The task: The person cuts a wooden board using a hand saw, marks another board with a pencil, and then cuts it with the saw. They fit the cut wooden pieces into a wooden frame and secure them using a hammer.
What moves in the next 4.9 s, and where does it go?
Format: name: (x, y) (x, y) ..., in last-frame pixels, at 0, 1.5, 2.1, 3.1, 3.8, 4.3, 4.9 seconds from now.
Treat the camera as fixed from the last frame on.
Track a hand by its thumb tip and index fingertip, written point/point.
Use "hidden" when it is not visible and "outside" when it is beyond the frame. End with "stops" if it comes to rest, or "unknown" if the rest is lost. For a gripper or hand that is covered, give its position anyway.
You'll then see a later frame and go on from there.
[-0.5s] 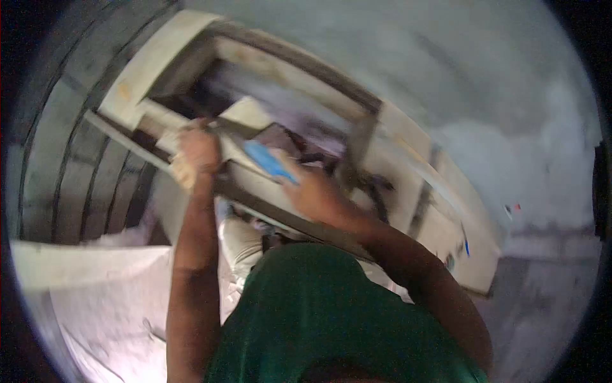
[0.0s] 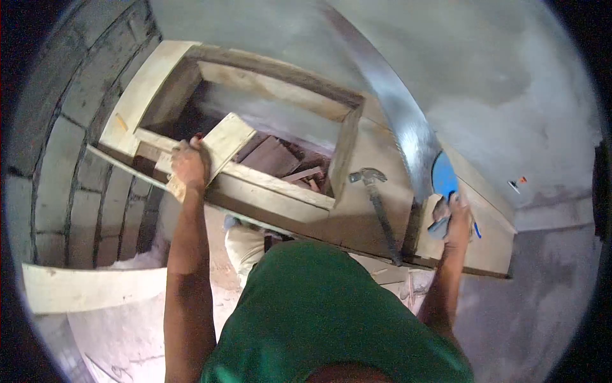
hand saw with blue handle: (406, 129) (363, 143) stops
small plywood board: (218, 146) (140, 235) (120, 231) (129, 181) (142, 156) stops
left hand: (196, 137)/(186, 146) (127, 250)/(127, 253) (111, 243)/(120, 235) (113, 186)/(118, 188) (121, 158)/(122, 150) (131, 148)/(132, 151) (138, 155)/(138, 153)
right hand: (453, 193)/(446, 181) (139, 204)/(151, 207) (118, 215)/(122, 210) (137, 184)/(140, 187) (153, 159)/(156, 163) (154, 165)/(166, 167) (147, 161)/(155, 161)

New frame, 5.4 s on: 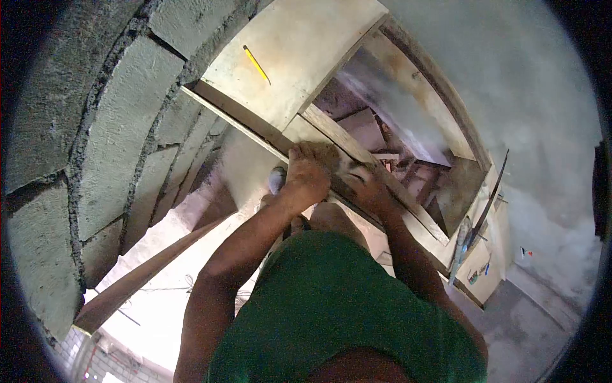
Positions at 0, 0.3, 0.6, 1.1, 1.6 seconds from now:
small plywood board: (306, 137) (323, 146) (324, 143) (308, 137) (309, 140)
left hand: (327, 165)/(327, 149) (337, 173)/(333, 160) (337, 175)/(340, 165) (317, 133)/(302, 124) (303, 142)/(300, 125)
right hand: (346, 182)/(348, 169) (463, 220)/(466, 219) (460, 248)/(465, 247) (455, 251)/(468, 247) (451, 262)/(459, 259)

